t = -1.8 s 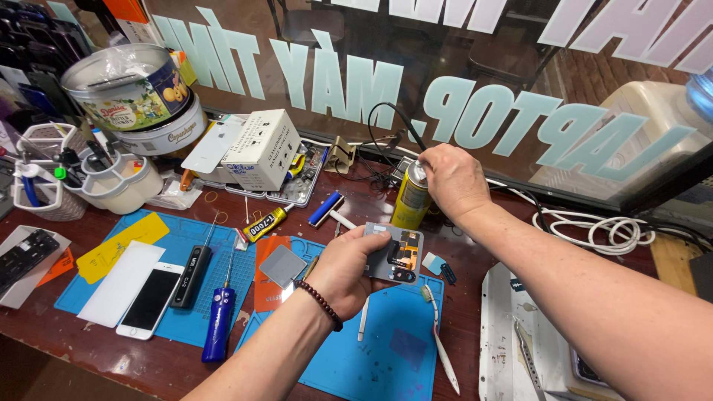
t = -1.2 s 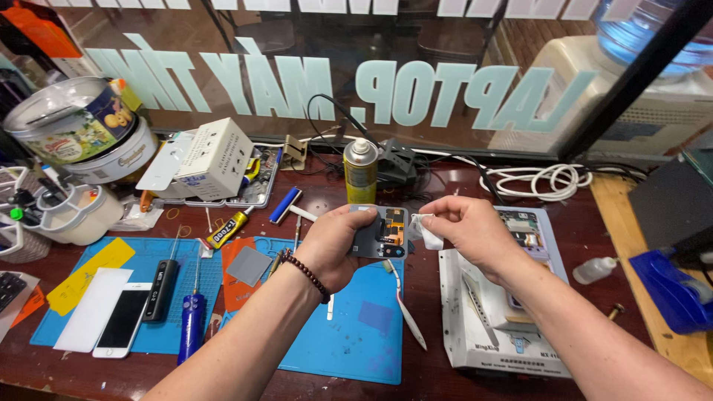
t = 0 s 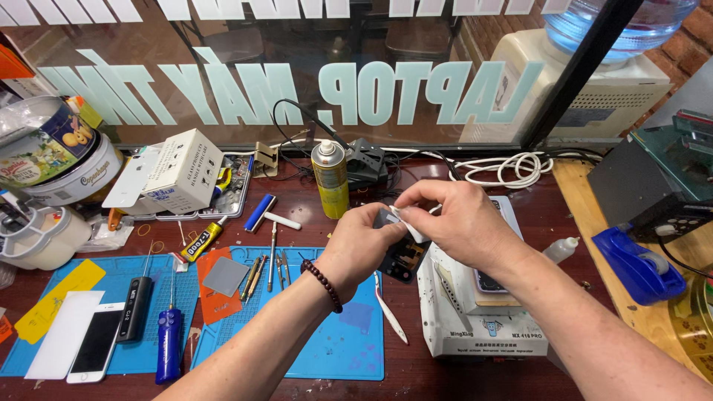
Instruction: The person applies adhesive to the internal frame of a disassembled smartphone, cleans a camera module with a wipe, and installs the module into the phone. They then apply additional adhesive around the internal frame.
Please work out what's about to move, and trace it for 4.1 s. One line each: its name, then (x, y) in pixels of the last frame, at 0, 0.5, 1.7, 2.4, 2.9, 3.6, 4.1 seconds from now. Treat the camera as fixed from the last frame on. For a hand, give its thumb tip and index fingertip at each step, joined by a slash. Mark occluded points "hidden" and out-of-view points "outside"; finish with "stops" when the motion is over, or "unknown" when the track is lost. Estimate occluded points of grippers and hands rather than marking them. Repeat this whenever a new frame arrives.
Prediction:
purple and black phone back cover: (401, 250) (395, 248) (393, 254) (392, 249) (387, 246) (387, 241) (384, 236)
white cleaning wipe: (410, 225) (387, 216) (411, 233) (419, 234) (414, 231) (429, 234) (439, 232)
left hand: (404, 227)/(407, 227) (400, 226)/(402, 227) (402, 234)/(395, 238) (402, 230)/(394, 234) (396, 228)/(390, 231) (396, 223)/(393, 226) (392, 213)/(390, 216)
right hand: (406, 214)/(402, 208) (391, 213)/(389, 212) (399, 223)/(396, 222) (401, 220)/(401, 222) (395, 217)/(396, 220) (406, 219)/(403, 223) (410, 217)/(409, 220)

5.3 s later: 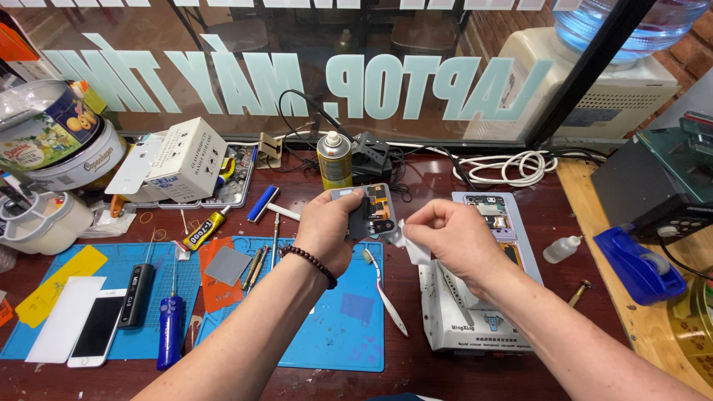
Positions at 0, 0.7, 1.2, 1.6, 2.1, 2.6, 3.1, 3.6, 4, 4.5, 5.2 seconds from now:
purple and black phone back cover: (365, 212) (321, 245) (342, 234) (381, 247) (491, 261) (512, 216) (516, 213) (517, 196) (515, 201) (510, 201) (503, 203)
white cleaning wipe: (412, 245) (376, 298) (356, 286) stops
left hand: (359, 192)/(363, 189) (308, 245)/(307, 237) (331, 229)/(332, 223) (378, 232)/(380, 230) (480, 249)/(476, 244) (501, 225)/(496, 220) (538, 235)/(500, 217) (505, 185)/(517, 204) (536, 228)/(499, 192) (542, 220)/(497, 191) (519, 202)/(499, 198)
right hand: (406, 228)/(407, 228) (374, 288)/(376, 287) (366, 223)/(366, 208) (395, 256)/(392, 240) (512, 273)/(505, 265) (549, 216)/(529, 216) (533, 208)/(520, 195) (533, 199)/(523, 183) (524, 189)/(515, 185) (519, 195)/(510, 190) (514, 192)/(508, 188)

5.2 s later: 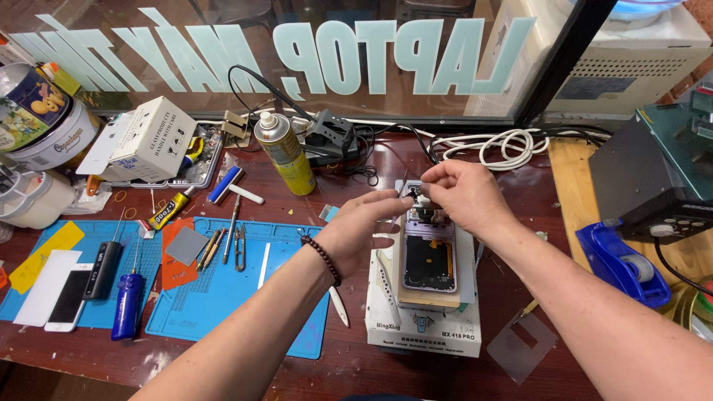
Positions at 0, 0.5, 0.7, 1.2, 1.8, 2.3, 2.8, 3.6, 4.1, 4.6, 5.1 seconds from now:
purple and black phone back cover: (408, 200) (409, 193) (408, 196) (408, 199) (408, 202) (408, 199) (413, 195) (431, 211) (439, 211) (449, 207) (453, 206)
left hand: (408, 202)/(406, 194) (422, 209)/(406, 196) (423, 208)/(407, 211) (427, 214)/(405, 215) (428, 216)/(398, 205) (430, 215)/(394, 203) (436, 213)/(402, 205) (449, 242)/(425, 192) (454, 235)/(424, 209) (477, 226)/(434, 213) (485, 223)/(431, 205)
right hand: (425, 188)/(423, 182) (428, 186)/(423, 180) (431, 186)/(422, 183) (430, 189)/(428, 189) (437, 210)/(427, 192) (443, 210)/(424, 189) (449, 204)/(429, 187) (458, 195)/(423, 188) (433, 193)/(428, 180) stops

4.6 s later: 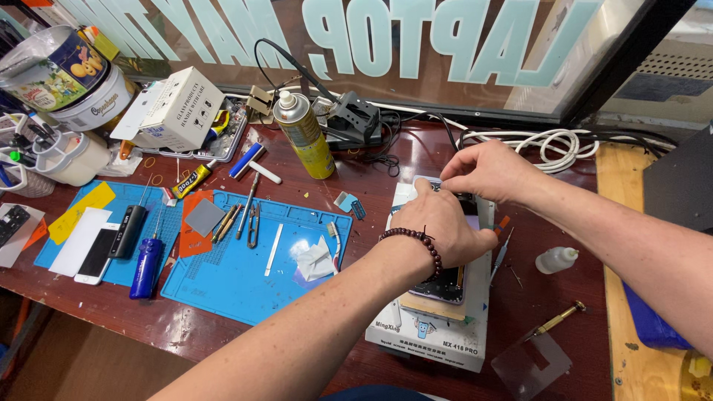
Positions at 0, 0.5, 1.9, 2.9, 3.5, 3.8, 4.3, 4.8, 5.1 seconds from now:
purple and black phone back cover: (462, 213) (468, 213) (446, 213) (437, 204) (432, 204) (448, 215) stops
left hand: (489, 240)/(445, 218) (499, 238)/(441, 209) (463, 245)/(423, 188) (450, 236)/(416, 169) (452, 236)/(421, 182) (451, 246)/(434, 200) (450, 245)/(432, 204) (446, 249)/(427, 204) (447, 249)/(427, 207)

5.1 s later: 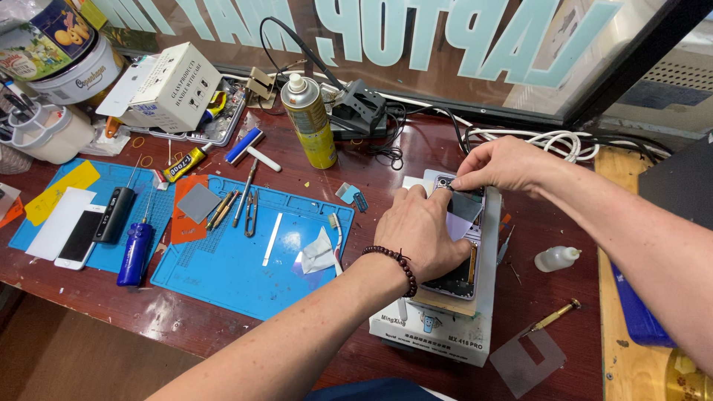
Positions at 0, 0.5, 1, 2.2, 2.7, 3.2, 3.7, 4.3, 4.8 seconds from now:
purple and black phone back cover: (462, 214) (466, 214) (472, 212) stops
left hand: (465, 245)/(444, 202) (471, 247)/(452, 192) (483, 251)/(449, 192) (497, 243)/(452, 203) (499, 241)/(453, 205) (502, 244)/(454, 204) (499, 243)/(451, 204) stops

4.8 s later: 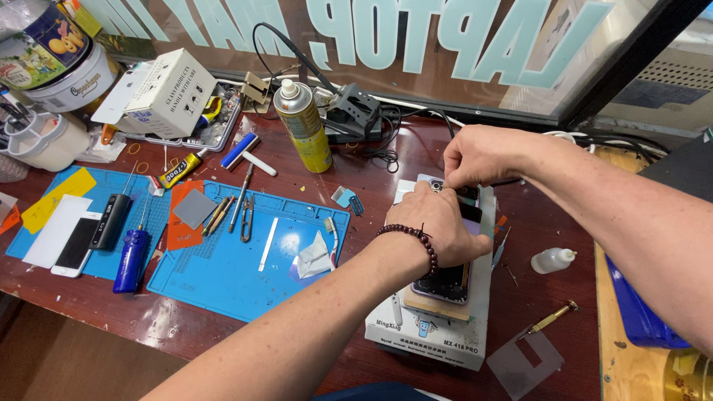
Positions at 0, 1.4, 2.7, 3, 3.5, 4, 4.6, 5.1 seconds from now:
purple and black phone back cover: (467, 215) (441, 214) stops
yellow tape roll: (212, 109) (212, 109) (212, 109) (212, 109) hidden hidden (230, 139) (303, 213)
left hand: (486, 246)/(442, 209) (416, 243)/(402, 245) (215, 221)/(217, 226) (214, 155)/(218, 156) (188, 117)/(193, 121) (195, 124)/(200, 123) (189, 149)/(193, 146) (239, 232)/(242, 227)
right hand: (452, 188)/(459, 186) (469, 203)/(461, 197) (195, 219)/(203, 217) (213, 202)/(220, 197) (221, 190)/(225, 190) (230, 205)/(235, 205) (217, 174)/(217, 196) (276, 196)/(265, 204)

